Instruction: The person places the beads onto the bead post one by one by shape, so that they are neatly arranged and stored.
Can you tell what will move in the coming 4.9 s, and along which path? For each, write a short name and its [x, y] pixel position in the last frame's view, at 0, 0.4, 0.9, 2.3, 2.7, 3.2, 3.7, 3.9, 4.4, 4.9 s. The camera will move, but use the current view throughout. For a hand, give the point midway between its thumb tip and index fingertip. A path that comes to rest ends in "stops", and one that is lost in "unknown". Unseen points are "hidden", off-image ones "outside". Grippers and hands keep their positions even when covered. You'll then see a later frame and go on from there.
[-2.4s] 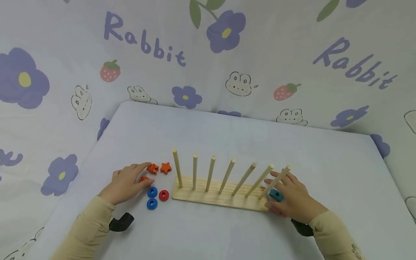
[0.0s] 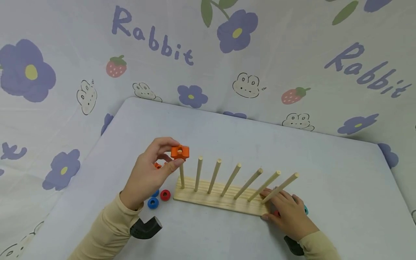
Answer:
orange star bead: [180, 152] [181, 167] [183, 180] [183, 187] stops
orange star bead: [157, 165] [157, 165] [157, 165] [157, 168] [154, 161] [168, 138] [178, 145] [181, 150] [181, 167] [183, 181]
left hand: [187, 152] [189, 165] [189, 179] [168, 165] [166, 159] [177, 137] [185, 145] [187, 148] [190, 164] [190, 178]

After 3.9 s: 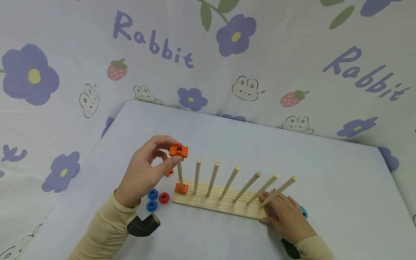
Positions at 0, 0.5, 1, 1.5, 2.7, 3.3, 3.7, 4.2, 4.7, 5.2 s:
orange star bead: [179, 151] [179, 168] [182, 182] stops
orange star bead: [169, 172] [169, 172] [169, 172] [169, 172] [167, 169] [166, 160] [162, 142] [171, 143] [177, 151] [179, 161]
left hand: [186, 150] [188, 166] [189, 180] [190, 181] [177, 165] [177, 159] [175, 143] [182, 145] [188, 154] [187, 159]

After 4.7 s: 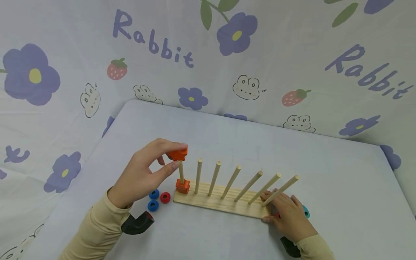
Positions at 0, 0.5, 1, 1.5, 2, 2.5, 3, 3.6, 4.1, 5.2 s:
orange star bead: [178, 153] [180, 162] [182, 173] [182, 179] stops
blue ring bead: [154, 194] [154, 194] [154, 194] [154, 194] [154, 194] [154, 194] [154, 194] [155, 194] [155, 165] [199, 161]
left hand: [189, 155] [188, 160] [189, 171] [190, 176] [190, 177] [174, 177] [167, 187] [167, 187] [167, 161] [206, 160]

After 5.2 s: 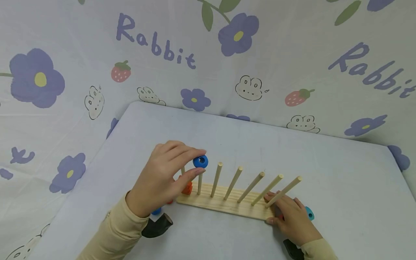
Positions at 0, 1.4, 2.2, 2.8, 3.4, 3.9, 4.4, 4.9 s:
blue ring bead: [200, 161] [201, 170] [199, 186] [199, 191] stops
left hand: [208, 160] [209, 171] [205, 185] [206, 189] [206, 193] [184, 198] [168, 203] [169, 204]

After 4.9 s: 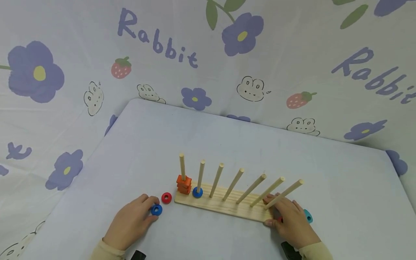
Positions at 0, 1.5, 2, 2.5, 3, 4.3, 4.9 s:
blue ring bead: [156, 210] [189, 156] [203, 163] [202, 169] [199, 183] [198, 189] [198, 190]
left hand: [168, 204] [196, 157] [210, 163] [210, 171] [207, 184] [203, 191] [174, 192]

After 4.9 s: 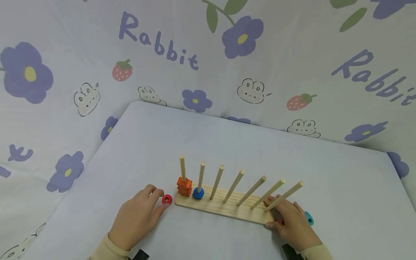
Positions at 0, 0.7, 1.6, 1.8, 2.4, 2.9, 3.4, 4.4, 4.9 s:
red ring bead: [167, 199] [166, 202] [177, 155] [192, 157] [204, 167] [201, 186] [200, 189] stops
left hand: [174, 195] [177, 195] [187, 153] [201, 157] [213, 169] [208, 185] [205, 188] [193, 188] [195, 187]
right hand: [263, 204] [263, 205] [264, 205] [264, 206] [264, 205] [264, 204] [263, 204] [265, 205] [274, 204]

